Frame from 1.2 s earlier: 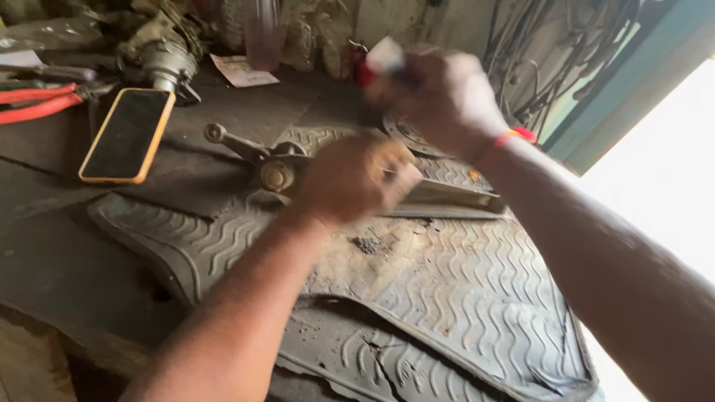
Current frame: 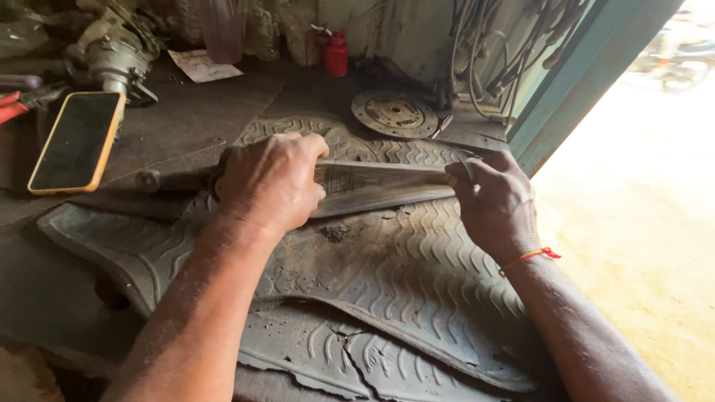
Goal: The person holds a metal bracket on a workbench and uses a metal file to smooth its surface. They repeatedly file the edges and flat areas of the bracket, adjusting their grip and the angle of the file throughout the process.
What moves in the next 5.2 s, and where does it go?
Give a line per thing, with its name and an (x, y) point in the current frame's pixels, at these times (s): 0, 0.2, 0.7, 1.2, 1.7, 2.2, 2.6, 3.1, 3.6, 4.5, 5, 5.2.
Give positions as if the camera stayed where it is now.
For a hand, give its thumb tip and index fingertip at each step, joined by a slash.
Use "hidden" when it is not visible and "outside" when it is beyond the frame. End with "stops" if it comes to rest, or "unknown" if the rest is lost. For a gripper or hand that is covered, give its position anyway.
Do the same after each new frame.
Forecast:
long tapered metal bracket: (341, 185) (341, 190) (342, 189) (329, 175) (316, 181) (317, 180) (313, 181) (315, 181) (312, 183) (314, 180) stops
thin flat metal file: (469, 173) (472, 188) (463, 182) (458, 176) (442, 179) (378, 182) (368, 189) (369, 191) (376, 177) (386, 164) (395, 153) (395, 161)
left hand: (317, 192)/(317, 161) (325, 183)/(313, 161) (328, 163)/(306, 165) (312, 161)/(287, 160) (308, 157)/(289, 162) (309, 145)/(292, 156) (309, 147)/(295, 156) (309, 148)/(293, 154) (306, 149)/(292, 157) (312, 158)/(305, 156) stops
right hand: (453, 178)/(448, 170) (453, 183)/(449, 178) (449, 182)/(453, 175) (443, 177)/(436, 171) (427, 180)/(432, 172) (353, 193)/(349, 184) (342, 198)/(342, 194) (345, 199)/(345, 192) (354, 187)/(356, 180) (367, 173)/(368, 169) (380, 167)/(381, 162) (377, 166)/(377, 160)

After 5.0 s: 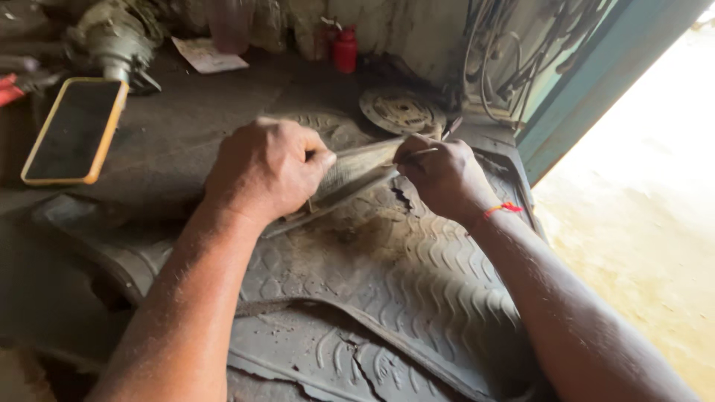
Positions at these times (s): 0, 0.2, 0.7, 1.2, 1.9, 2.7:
thin flat metal file: (416, 154) (416, 162) (433, 156) (447, 161) (457, 138) (467, 123)
right hand: (399, 168)/(401, 163) (397, 167)/(397, 161) (414, 162)/(411, 155) (416, 163)/(419, 152) (454, 140)/(451, 138) (438, 128)/(464, 107)

